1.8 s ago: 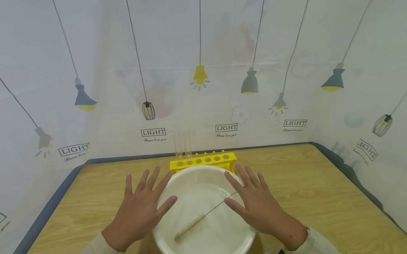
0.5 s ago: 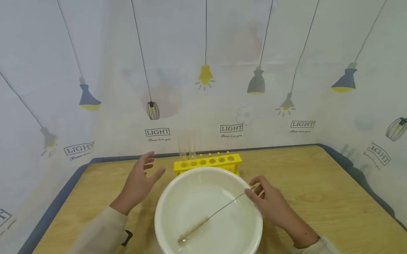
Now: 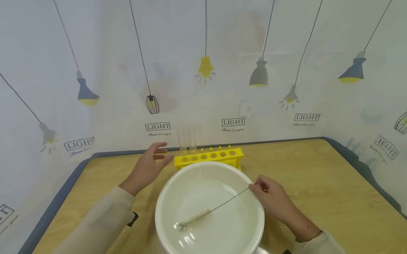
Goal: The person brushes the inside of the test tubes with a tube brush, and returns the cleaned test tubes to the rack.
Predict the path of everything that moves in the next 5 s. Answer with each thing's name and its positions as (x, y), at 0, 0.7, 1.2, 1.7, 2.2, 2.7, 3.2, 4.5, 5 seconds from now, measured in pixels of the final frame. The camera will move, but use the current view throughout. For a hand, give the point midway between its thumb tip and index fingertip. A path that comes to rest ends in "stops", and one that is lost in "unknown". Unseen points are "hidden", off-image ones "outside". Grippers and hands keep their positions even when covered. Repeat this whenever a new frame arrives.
wire-handled tube brush: (218, 207) (219, 207) (219, 207) (220, 206) (219, 207) (220, 206) (223, 205) (227, 203) (233, 199)
clear glass test tube: (184, 150) (183, 149) (184, 148) (184, 147) (177, 140) (162, 154) (156, 189) (161, 200) (155, 206)
left hand: (173, 148) (182, 149) (184, 149) (188, 147) (182, 135) (170, 150) (174, 181) (178, 190) (180, 195)
right hand: (250, 185) (250, 187) (250, 186) (250, 186) (250, 186) (251, 186) (253, 184) (255, 184) (262, 181)

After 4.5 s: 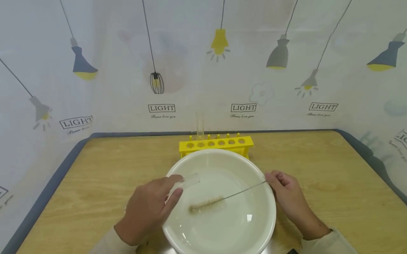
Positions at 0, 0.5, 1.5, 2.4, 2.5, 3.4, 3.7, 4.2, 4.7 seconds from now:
wire-handled tube brush: (234, 195) (241, 191) (253, 174) (257, 175) (257, 175) (255, 178) (246, 181) (245, 181) (242, 181)
clear glass test tube: (165, 190) (160, 197) stops
right hand: (265, 177) (273, 174) (291, 166) (296, 165) (296, 165) (294, 165) (286, 169) (283, 171) (281, 172)

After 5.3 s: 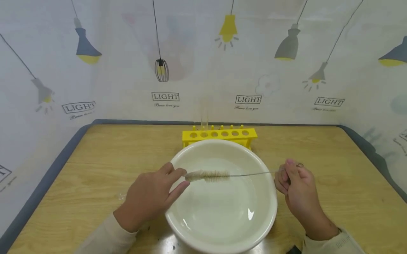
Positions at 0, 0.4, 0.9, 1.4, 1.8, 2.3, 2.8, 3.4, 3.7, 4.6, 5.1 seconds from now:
wire-handled tube brush: (244, 175) (243, 175) (243, 176) (243, 176) (241, 177) (239, 178) (235, 180) (231, 181) (226, 183) (226, 181) (229, 180)
clear glass test tube: (162, 186) (161, 185) (161, 185) (170, 183) (170, 183) (171, 184) stops
left hand: (188, 177) (188, 177) (189, 177) (198, 177) (197, 179) stops
right hand: (283, 168) (283, 169) (283, 168) (284, 167) (282, 168) (280, 170) (277, 173) (270, 177) (265, 178) (264, 181) (266, 178)

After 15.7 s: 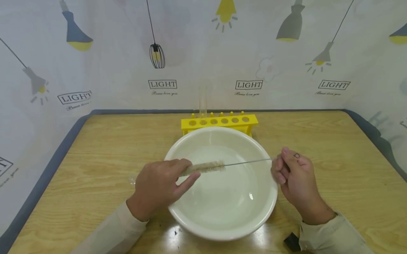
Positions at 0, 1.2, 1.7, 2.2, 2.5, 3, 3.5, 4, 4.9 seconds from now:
wire-handled tube brush: (238, 164) (241, 163) (246, 161) (251, 160) (253, 160) (255, 160) (255, 162) (245, 165) (238, 168)
right hand: (278, 157) (281, 156) (285, 155) (292, 153) (295, 153) (300, 154) (295, 154) (285, 158) (276, 163)

